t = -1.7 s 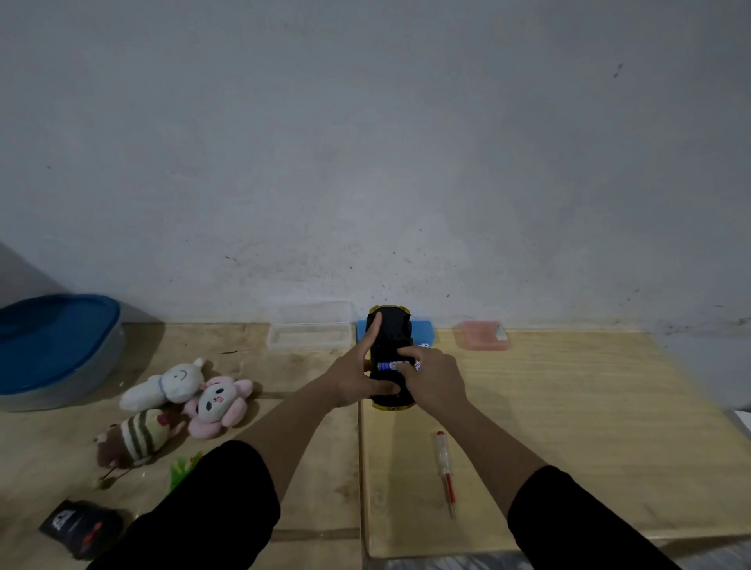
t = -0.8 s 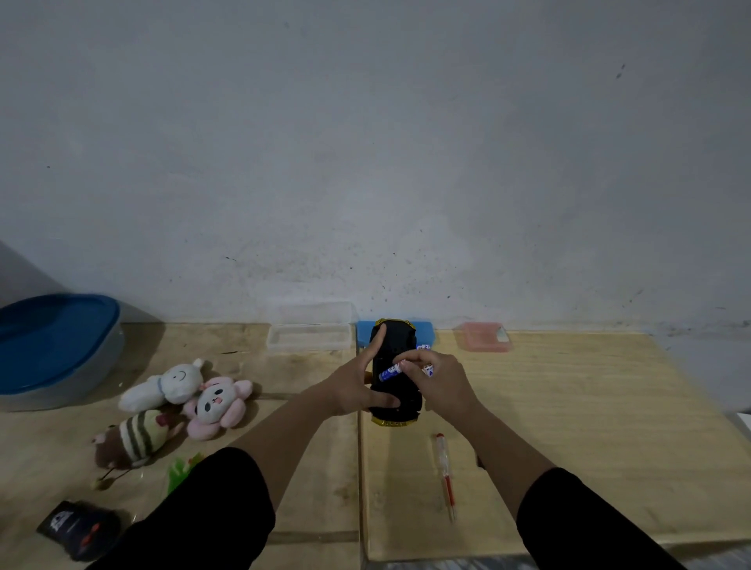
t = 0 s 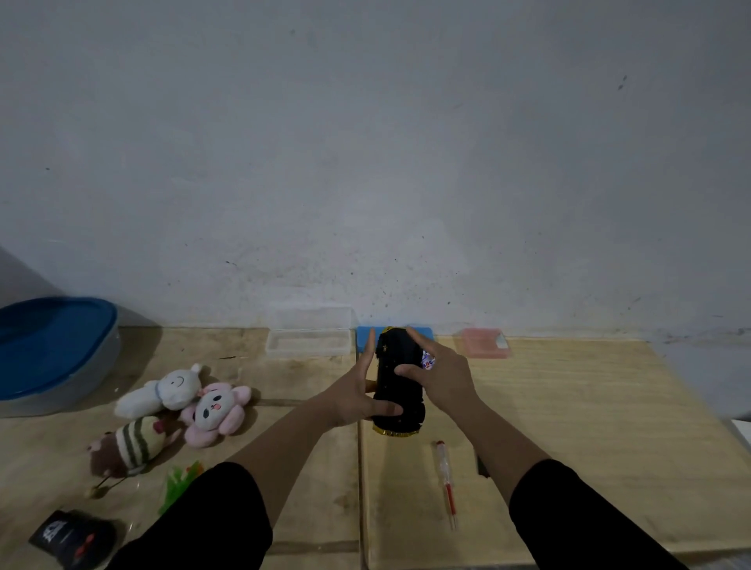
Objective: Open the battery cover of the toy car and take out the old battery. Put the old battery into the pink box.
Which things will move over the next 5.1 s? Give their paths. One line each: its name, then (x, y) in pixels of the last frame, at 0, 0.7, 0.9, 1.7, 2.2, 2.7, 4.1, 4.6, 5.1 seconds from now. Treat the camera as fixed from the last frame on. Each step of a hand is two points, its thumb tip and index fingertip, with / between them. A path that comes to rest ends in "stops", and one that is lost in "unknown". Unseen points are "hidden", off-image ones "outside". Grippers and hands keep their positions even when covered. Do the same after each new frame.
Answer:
gold toy car with black underside: (398, 381) (392, 396) (390, 399) (389, 430) (381, 463) (375, 453) stops
bunch of blue and white batteries: (427, 360) (413, 374) (417, 374) (417, 401) (406, 439) hidden hidden hidden hidden
left hand: (404, 409)/(375, 328) (398, 431)/(382, 343) (397, 435)/(369, 349) (414, 447)/(387, 402) (422, 497)/(383, 438) (425, 441)/(395, 384) (470, 360)/(467, 329) (472, 351)/(468, 320) (475, 363)/(472, 316)
right hand: (396, 363)/(409, 324) (375, 369)/(412, 328) (373, 373)/(411, 334) (402, 419)/(390, 386) (397, 459)/(379, 425) (432, 394)/(431, 361) (499, 351)/(482, 344) (499, 361)/(485, 346) (502, 333)/(492, 320)

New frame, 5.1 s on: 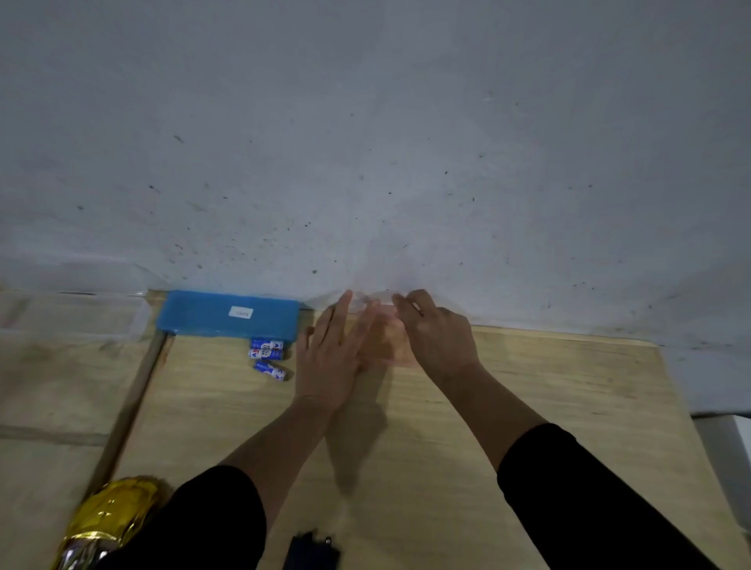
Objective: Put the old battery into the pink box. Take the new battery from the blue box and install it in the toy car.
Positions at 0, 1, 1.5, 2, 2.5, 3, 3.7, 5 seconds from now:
gold toy car with black underside: (106, 529) (106, 529) (106, 529) (106, 529) (106, 529) (106, 529) (106, 529) (113, 551)
left hand: (362, 365)/(363, 294) (368, 356)/(367, 288) (362, 391)/(369, 337) (295, 330)/(287, 304) (204, 339)/(208, 293) (205, 347)/(206, 294) (205, 352)/(203, 295) outside/(69, 524)
right hand: (414, 326)/(401, 302) (375, 341)/(376, 318) (390, 366)/(396, 346) (337, 377)/(332, 335) (228, 389)/(227, 350) (219, 379)/(217, 349) (217, 373)/(249, 358) outside/(123, 487)

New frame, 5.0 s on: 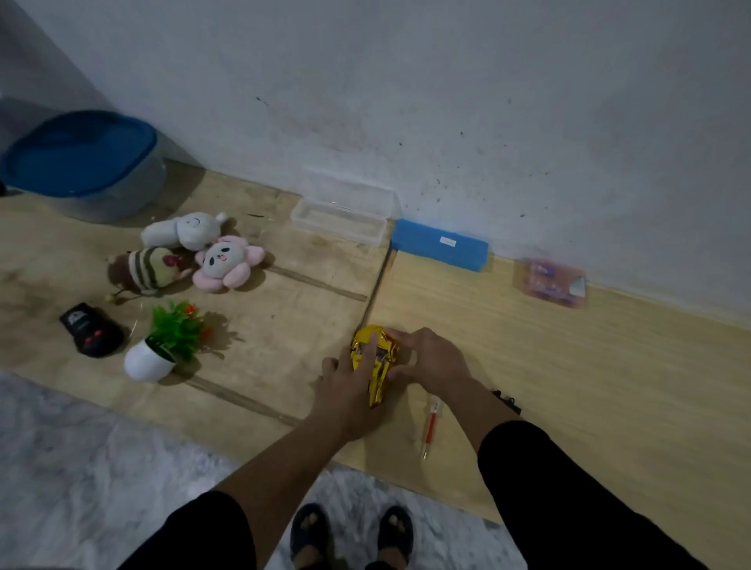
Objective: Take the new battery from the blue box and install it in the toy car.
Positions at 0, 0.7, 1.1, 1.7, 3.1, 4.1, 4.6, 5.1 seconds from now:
gold toy car with black underside: (372, 364) (365, 309) (363, 273) (358, 295) (387, 266) (386, 258) (368, 237) (364, 256)
blue and white AA battery: hidden hidden hidden hidden (377, 231) (373, 260) (360, 235) (347, 255)
left hand: (388, 401)/(372, 329) (381, 320)/(340, 230) (369, 260)/(346, 193) (352, 299)/(352, 221) (384, 305)/(369, 197) (383, 299)/(366, 190) (368, 278)/(342, 173) (359, 292)/(347, 189)
right hand: (383, 370)/(386, 325) (378, 281)/(379, 223) (365, 254)/(369, 188) (388, 217)/(412, 207) (384, 232)/(374, 212) (382, 252)/(379, 245) (404, 225)/(392, 217) (395, 240)/(376, 237)

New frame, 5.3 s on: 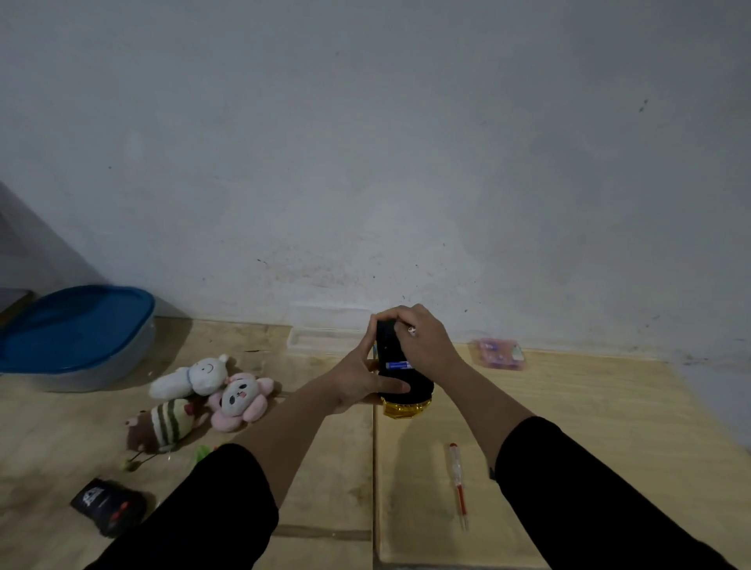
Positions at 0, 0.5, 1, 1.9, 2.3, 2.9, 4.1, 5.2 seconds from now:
gold toy car with black underside: (401, 365) (385, 359) (385, 362) (386, 351) (394, 349) (395, 347) (386, 339) (392, 339)
blue and white AA battery: (399, 365) (385, 361) (384, 363) (385, 352) (392, 351) (392, 346) stops
blue and white AA battery: hidden (388, 351) (388, 344) (375, 342) (388, 343) (389, 338) stops
blue and white AA battery: hidden hidden hidden hidden hidden (407, 331) (389, 313) (389, 326)
left hand: (408, 393)/(383, 318) (389, 386)/(360, 313) (388, 390)/(363, 314) (389, 377)/(365, 306) (398, 374)/(374, 303) (399, 366)/(373, 306) (389, 360)/(363, 297) (395, 366)/(371, 295)
right hand: (400, 320)/(378, 316) (403, 332)/(392, 324) (390, 346)/(383, 326) (388, 340)/(365, 328) (399, 341)/(375, 330) (394, 331)/(383, 306) (395, 306)/(401, 301) (383, 323)/(400, 282)

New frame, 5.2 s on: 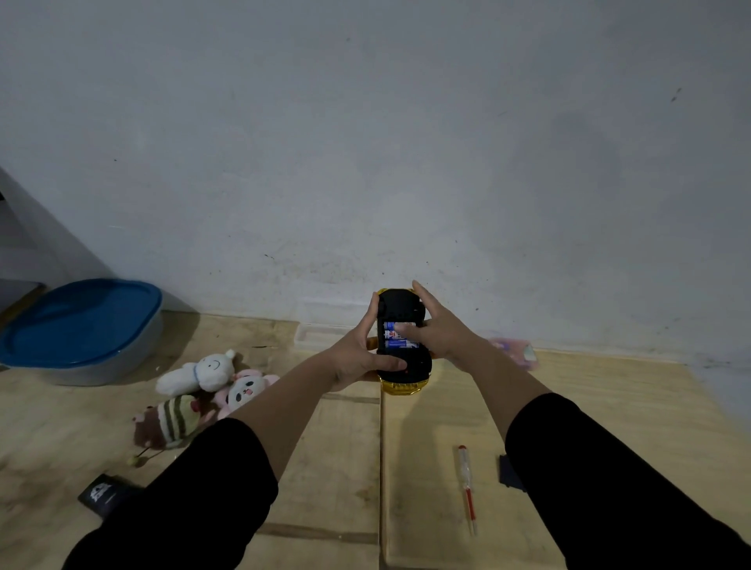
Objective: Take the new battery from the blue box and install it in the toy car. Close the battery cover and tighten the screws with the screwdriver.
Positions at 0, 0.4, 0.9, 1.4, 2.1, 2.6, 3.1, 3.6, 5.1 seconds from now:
gold toy car with black underside: (402, 341) (406, 348) (405, 354) (444, 383) (466, 415) (471, 437) (474, 442) (486, 440) (509, 418)
black battery cover: (509, 472) (509, 472) (509, 472) (509, 472) (509, 472) (510, 471) (512, 472) (518, 413) (506, 412)
blue and white AA battery: (400, 344) (402, 352) (401, 358) (440, 387) (465, 421) (471, 442) (474, 448) (486, 446) hidden
blue and white AA battery: (399, 335) (401, 342) (400, 349) (441, 377) (464, 412) (470, 433) (472, 438) (484, 437) hidden
blue and white AA battery: (399, 327) (403, 334) (403, 339) (443, 368) (463, 404) (467, 425) (470, 430) (483, 427) hidden
left hand: (405, 369)/(381, 294) (406, 376)/(385, 300) (405, 385)/(388, 305) (445, 425)/(428, 335) (477, 451)/(442, 378) (486, 472)/(443, 402) (488, 477)/(446, 406) (501, 475)/(458, 402) (523, 453)/(482, 375)
right hand: (393, 325)/(411, 281) (399, 343)/(423, 288) (399, 347)/(413, 296) (440, 377)/(445, 336) (517, 443)/(513, 397) (513, 476)/(507, 417) (517, 476)/(512, 424) (526, 408)/(526, 363) (507, 396)/(486, 353)

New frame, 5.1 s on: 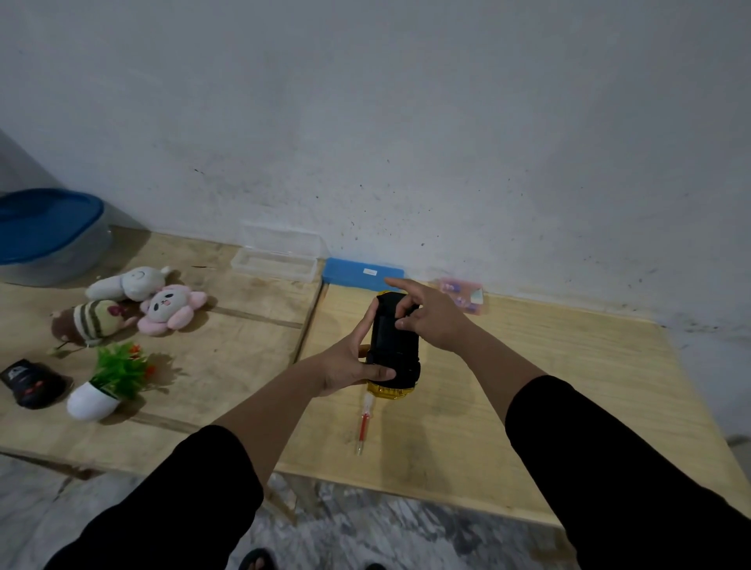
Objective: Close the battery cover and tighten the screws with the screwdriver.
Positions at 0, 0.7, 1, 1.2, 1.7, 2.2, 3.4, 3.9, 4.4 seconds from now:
gold toy car with black underside: (394, 344) (396, 336) (389, 331) (374, 336) (334, 329) (306, 312) (313, 351) (333, 323) (325, 322)
black battery cover: (397, 340) (396, 333) (389, 328) (374, 333) (333, 327) (304, 309) (314, 348) (333, 318) (325, 318)
red and clear screwdriver: (365, 421) (365, 421) (365, 421) (365, 421) (365, 421) (365, 421) (365, 421) (369, 262) (362, 266)
left hand: (396, 378)/(380, 301) (399, 370)/(377, 293) (394, 355)/(368, 287) (376, 335)/(351, 287) (325, 312)/(313, 273) (300, 293)/(296, 255) (312, 347)/(307, 305) (332, 319)/(325, 273) (325, 318)/(317, 270)
right hand: (398, 324)/(386, 279) (392, 316)/(391, 269) (382, 312)/(401, 260) (373, 319)/(386, 265) (338, 308)/(360, 256) (311, 294)/(345, 247) (378, 345)/(402, 310) (379, 260)/(401, 220) (371, 261)/(392, 221)

